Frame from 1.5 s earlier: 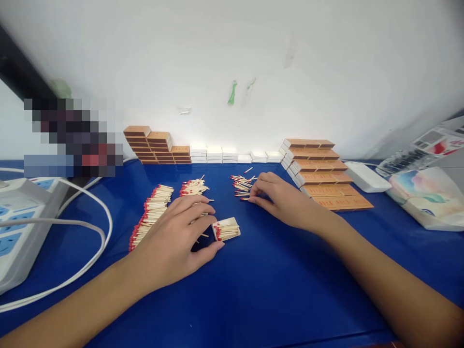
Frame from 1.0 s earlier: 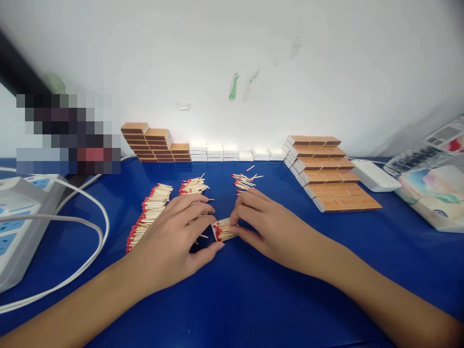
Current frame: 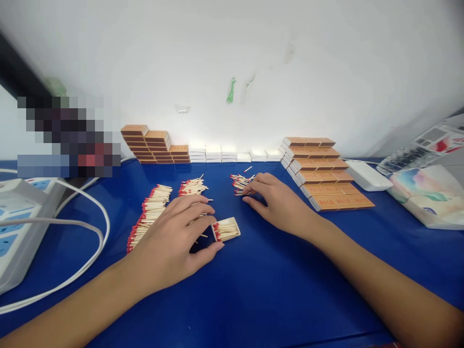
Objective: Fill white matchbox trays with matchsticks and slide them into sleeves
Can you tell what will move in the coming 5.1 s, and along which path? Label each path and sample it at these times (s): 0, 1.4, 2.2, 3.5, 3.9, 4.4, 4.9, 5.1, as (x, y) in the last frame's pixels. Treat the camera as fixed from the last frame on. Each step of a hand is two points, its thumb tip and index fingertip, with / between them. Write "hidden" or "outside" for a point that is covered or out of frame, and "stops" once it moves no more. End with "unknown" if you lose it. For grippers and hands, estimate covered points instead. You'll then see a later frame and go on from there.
red-tipped matchstick: (241, 195) (224, 222) hidden hidden hidden hidden hidden hidden
red-tipped matchstick: hidden hidden (242, 193) (245, 196) (227, 218) hidden hidden hidden
right hand: (247, 198)/(241, 196) (231, 219)/(230, 227) (248, 193)/(251, 197) (252, 194)/(255, 199) (235, 213)/(238, 220) (244, 198)/(241, 197) (246, 192)/(247, 197) (247, 195)/(249, 201)

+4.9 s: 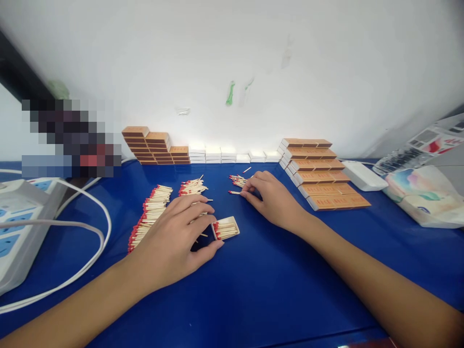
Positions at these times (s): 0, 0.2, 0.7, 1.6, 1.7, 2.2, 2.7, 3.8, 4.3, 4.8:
red-tipped matchstick: (236, 192) (237, 197) (226, 224) hidden hidden hidden hidden hidden hidden hidden
right hand: (245, 192)/(246, 197) (246, 195)/(248, 200) (232, 219)/(234, 223) (245, 191)/(250, 194) (245, 191)/(250, 195) (244, 190)/(248, 193) (243, 191)/(245, 196) (243, 185)/(245, 187) stops

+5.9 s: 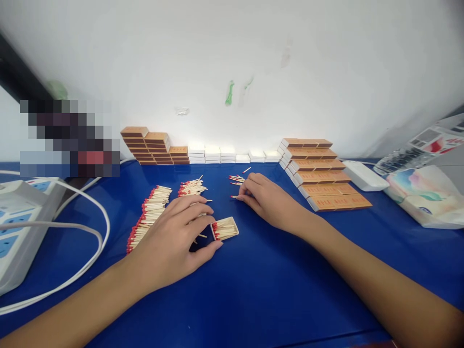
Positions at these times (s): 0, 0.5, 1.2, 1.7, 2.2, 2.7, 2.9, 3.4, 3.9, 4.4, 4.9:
white matchbox tray with matches: (225, 229) (225, 228) (224, 227) (221, 227) (225, 229) (224, 228) (224, 228) (225, 229) (224, 229) (225, 229) (221, 221)
small bunch of red-tipped matchsticks: (237, 197) (237, 197) (235, 201) (221, 228) hidden hidden hidden hidden hidden hidden hidden
red-tipped matchstick: hidden hidden hidden hidden hidden (241, 189) (241, 188) (241, 186) (242, 185) (241, 187) (222, 217)
left hand: (218, 238)/(216, 228) (218, 238)/(216, 228) (218, 236)/(215, 225) (217, 234)/(217, 222) (218, 237)/(216, 226) (218, 238)/(215, 227) (218, 238)/(215, 227) (218, 238)/(215, 227) (218, 238)/(216, 228) (218, 239)/(215, 228) (215, 229)/(211, 217)
right hand: (239, 196)/(243, 200) (240, 196)/(244, 201) (239, 198)/(242, 204) (224, 228)/(229, 232) (247, 189)/(243, 186) (250, 190)/(251, 191) (251, 188)/(254, 193) (248, 186)/(250, 192) (250, 186)/(252, 190) (249, 186)/(251, 190) (232, 215)/(233, 218)

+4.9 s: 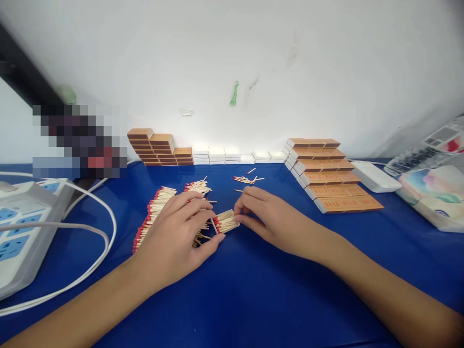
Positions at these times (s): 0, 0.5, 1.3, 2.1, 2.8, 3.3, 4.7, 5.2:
white matchbox tray with matches: (226, 222) (231, 232) (232, 232) (231, 230) (226, 224) (229, 230) stops
small bunch of red-tipped matchsticks: hidden hidden (242, 183) (241, 186) (224, 221) hidden hidden hidden
red-tipped matchstick: hidden hidden hidden hidden hidden hidden (251, 185) (240, 183)
left hand: (221, 231)/(217, 218) (225, 240)/(222, 230) (224, 240)/(223, 230) (223, 240)/(222, 228) (220, 232)/(217, 217) (224, 238)/(221, 226) stops
right hand: (238, 217)/(239, 219) (249, 193)/(250, 193) (246, 183)/(251, 188) (244, 184)/(247, 188) (229, 218)/(231, 223) (251, 185)/(250, 184) (259, 186)/(261, 189) (248, 185)/(251, 188)

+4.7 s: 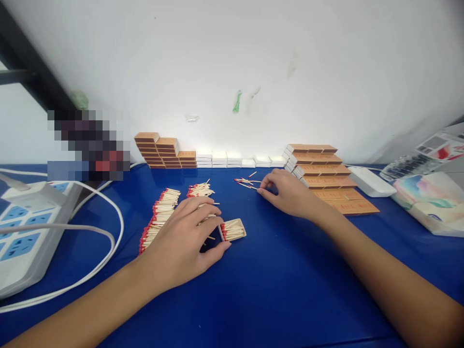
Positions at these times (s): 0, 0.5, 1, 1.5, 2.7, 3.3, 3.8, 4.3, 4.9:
white matchbox tray with matches: (233, 230) (232, 231) (230, 227) (230, 227) (232, 230) (232, 230) (232, 230) (231, 229) (227, 221)
red-tipped matchstick: (252, 188) (242, 185) (243, 191) (240, 189) hidden hidden hidden hidden hidden
red-tipped matchstick: hidden hidden hidden hidden hidden (245, 183) (240, 185) (240, 189) (228, 217)
left hand: (227, 239)/(224, 227) (227, 239)/(225, 228) (225, 234)/(223, 223) (224, 236)/(222, 224) (227, 238)/(225, 226) (227, 238)/(225, 226) (227, 239)/(225, 227) (225, 236)/(223, 225) (222, 230)/(220, 218)
right hand: (260, 189)/(262, 191) (249, 187)/(252, 191) (250, 186)/(251, 190) (248, 188)/(249, 192) (248, 187)/(241, 182) (252, 183)/(253, 186) (245, 185)/(247, 189) (245, 189)/(247, 190) (240, 212)/(243, 216)

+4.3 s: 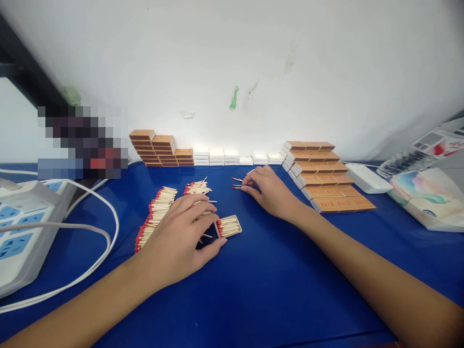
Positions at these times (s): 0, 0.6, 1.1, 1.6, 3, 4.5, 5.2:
red-tipped matchstick: (238, 187) (226, 215) hidden hidden hidden hidden hidden
left hand: (222, 234)/(221, 224) (220, 229)/(217, 216) (222, 231)/(220, 219) (223, 236)/(221, 224) (223, 237)/(221, 225) (224, 236)/(225, 234) (225, 239)/(226, 234)
right hand: (244, 187)/(245, 188) (238, 210)/(240, 214) (234, 221)/(235, 224) (237, 222)/(236, 225) (236, 220)/(231, 223) (238, 225)/(237, 231) (241, 223)/(231, 225)

